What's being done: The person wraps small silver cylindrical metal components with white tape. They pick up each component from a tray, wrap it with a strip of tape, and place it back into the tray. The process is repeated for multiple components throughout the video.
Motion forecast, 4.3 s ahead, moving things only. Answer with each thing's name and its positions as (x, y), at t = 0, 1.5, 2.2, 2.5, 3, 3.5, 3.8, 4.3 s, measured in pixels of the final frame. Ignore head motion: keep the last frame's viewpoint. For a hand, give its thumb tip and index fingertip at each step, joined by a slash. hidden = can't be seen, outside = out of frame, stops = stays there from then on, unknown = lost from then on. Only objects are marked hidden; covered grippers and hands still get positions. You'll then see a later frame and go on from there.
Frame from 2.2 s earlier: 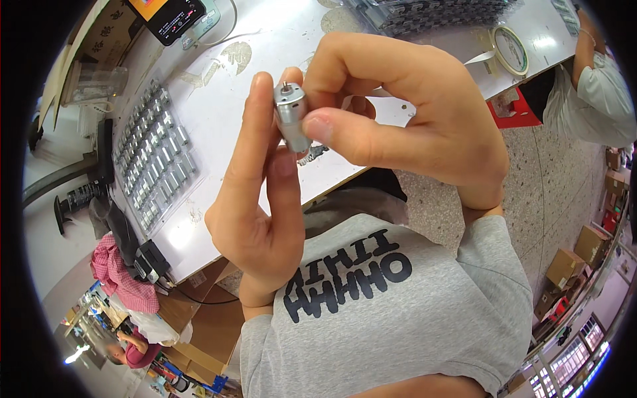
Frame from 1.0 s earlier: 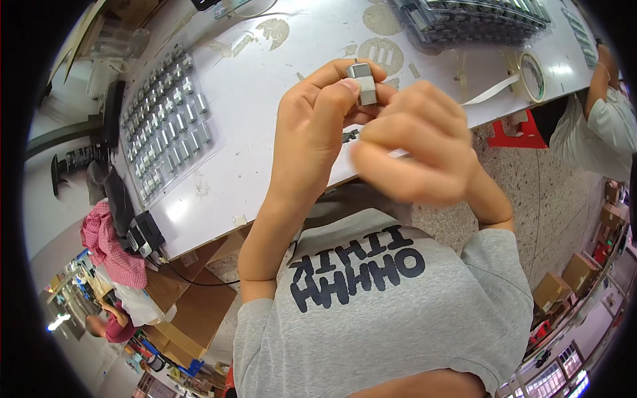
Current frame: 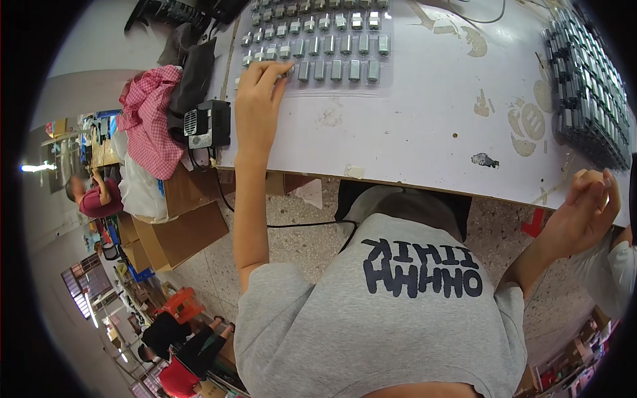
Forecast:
small silver cylindrical motor: (300, 48) (300, 48) (304, 44) (301, 27) (505, 166) (484, 183) (494, 221) (479, 232)
roll of white tape: (600, 198) (600, 198) (600, 198) (600, 198) (598, 201) (523, 294) (478, 267) hidden
left hand: (285, 80)/(289, 64) (298, 52)/(281, 53) (294, 33)/(281, 38) (280, 29)/(289, 41) (490, 160)/(496, 161) (476, 197)/(487, 172) (479, 247)/(506, 195) (463, 260)/(491, 204)
right hand: (596, 187)/(605, 166) (566, 168)/(565, 158) (576, 171)/(574, 162) (573, 178)/(570, 174) (590, 335)/(584, 339) unknown

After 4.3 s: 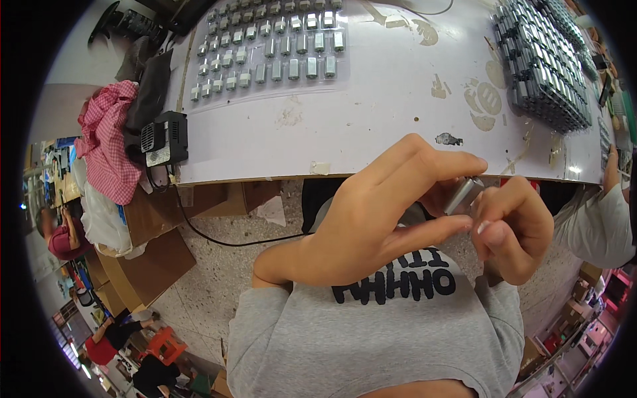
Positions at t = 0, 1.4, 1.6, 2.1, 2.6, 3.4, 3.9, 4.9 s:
small silver cylindrical motor: (463, 197) (425, 179) (434, 182) (434, 182) (427, 163) (427, 111) (442, 201) (462, 164)
left hand: (455, 227)/(472, 160) (442, 212)/(437, 130) (441, 211)/(448, 135) (425, 206)/(442, 142) (443, 195)/(440, 120) (405, 130)/(394, 88) (425, 200)/(448, 158) (472, 216)/(481, 128)
right hand: (485, 230)/(486, 226) (478, 197)/(481, 197) (472, 199)/(476, 196) (454, 194)/(470, 190) (473, 168)/(468, 176) (460, 146)/(449, 124) (480, 229)/(477, 205) (515, 171)/(511, 177)

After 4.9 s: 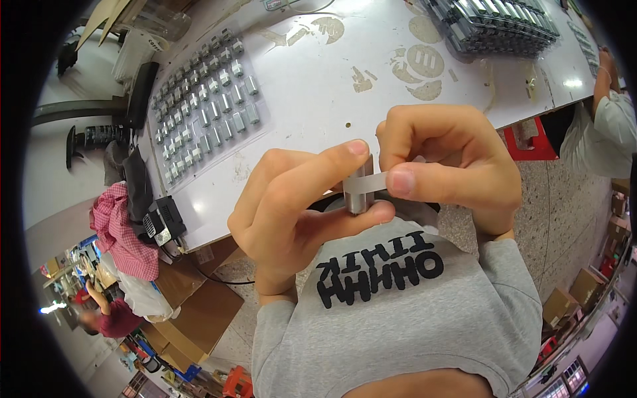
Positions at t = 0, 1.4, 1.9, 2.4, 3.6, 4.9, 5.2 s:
small silver cylindrical motor: (358, 184) (362, 142) (359, 188) (363, 198) (384, 191) (378, 160) (370, 162)
left hand: (397, 230)/(340, 152) (345, 166)/(332, 109) (345, 203)/(369, 147) (387, 230)/(339, 163) (372, 212)/(385, 154) (392, 193)/(362, 120) (384, 178)/(364, 148)
right hand: (399, 185)/(411, 184) (360, 171)/(365, 132) (374, 188)/(379, 180) (405, 209)/(407, 207) (415, 186)/(399, 179) (400, 169)/(400, 166) (398, 173)/(402, 171)

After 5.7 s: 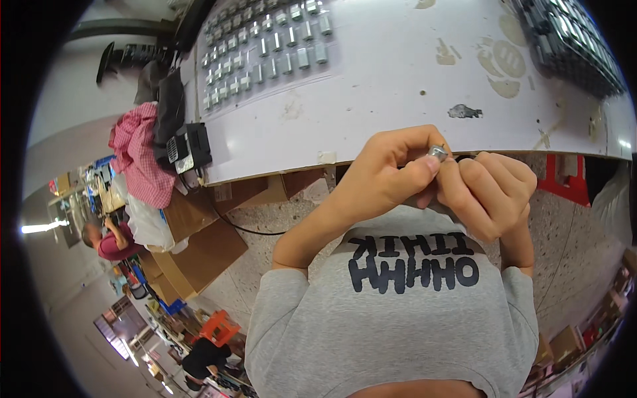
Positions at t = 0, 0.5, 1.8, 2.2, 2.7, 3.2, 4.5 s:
small silver cylindrical motor: (436, 155) (415, 157) (241, 70) (237, 56) (240, 58) (250, 55) (250, 55)
small silver cylindrical motor: (259, 73) (259, 73) (259, 73) (259, 73) (259, 73) (259, 73) (239, 57)
roll of white tape: hidden hidden (462, 151) (464, 148) (435, 176) (407, 201) (525, 197)
left hand: (441, 160)/(444, 171) (412, 157)/(426, 179) (244, 78)/(239, 65) (241, 57)/(242, 47) (248, 57)/(245, 50) (264, 78)/(249, 75) (247, 63)/(248, 54)
right hand: (434, 168)/(457, 172) (418, 172)/(436, 179) (502, 200)/(482, 200) (494, 186)/(480, 187) (479, 216)/(470, 203) (538, 302)/(525, 294) (605, 270)/(613, 250)

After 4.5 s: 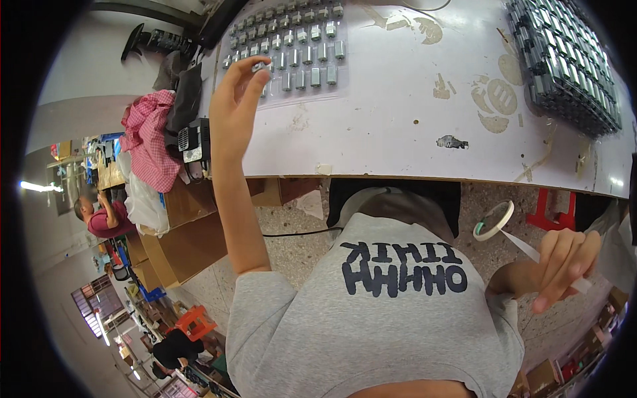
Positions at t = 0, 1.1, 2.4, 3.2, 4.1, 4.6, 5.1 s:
small silver cylindrical motor: (262, 68) (397, 185) (392, 143) (422, 135) (443, 150) (449, 156) (451, 150)
left hand: (268, 74)/(269, 66) (410, 239)/(383, 149) (375, 158)/(383, 112) (425, 148)/(419, 100) (444, 173)/(439, 131) (448, 171)/(452, 116) (463, 173)/(455, 115)
right hand: (571, 290)/(577, 270) (403, 197)/(422, 200) (415, 153)/(422, 157) (437, 168)/(439, 159) (443, 169)/(444, 141) (463, 170)/(458, 160) (463, 161)/(462, 134)

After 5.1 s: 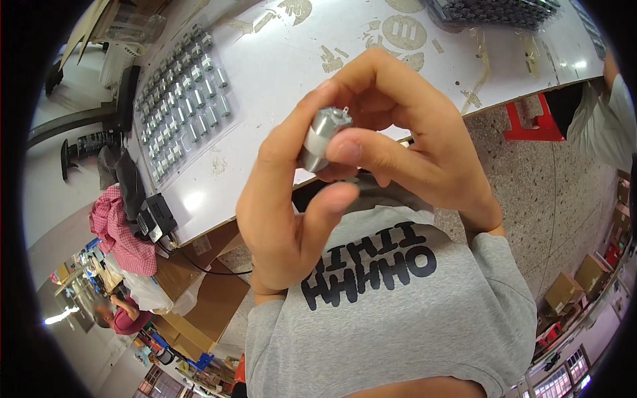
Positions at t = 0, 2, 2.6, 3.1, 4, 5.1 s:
small silver cylindrical motor: (322, 139) (292, 151) (304, 128) (299, 127) (195, 130) (178, 142)
roll of white tape: hidden hidden hidden hidden (300, 185) (318, 177)
left hand: (335, 166)/(308, 96) (294, 186)/(246, 104) (301, 157)/(283, 88) (316, 148)/(279, 101) (192, 133)/(212, 128) (183, 139)/(175, 134)
right hand: (335, 148)/(330, 111) (334, 156)/(345, 157) (330, 148)/(341, 142) (334, 144)/(327, 133) (341, 187)/(339, 184) (427, 169)/(430, 153)

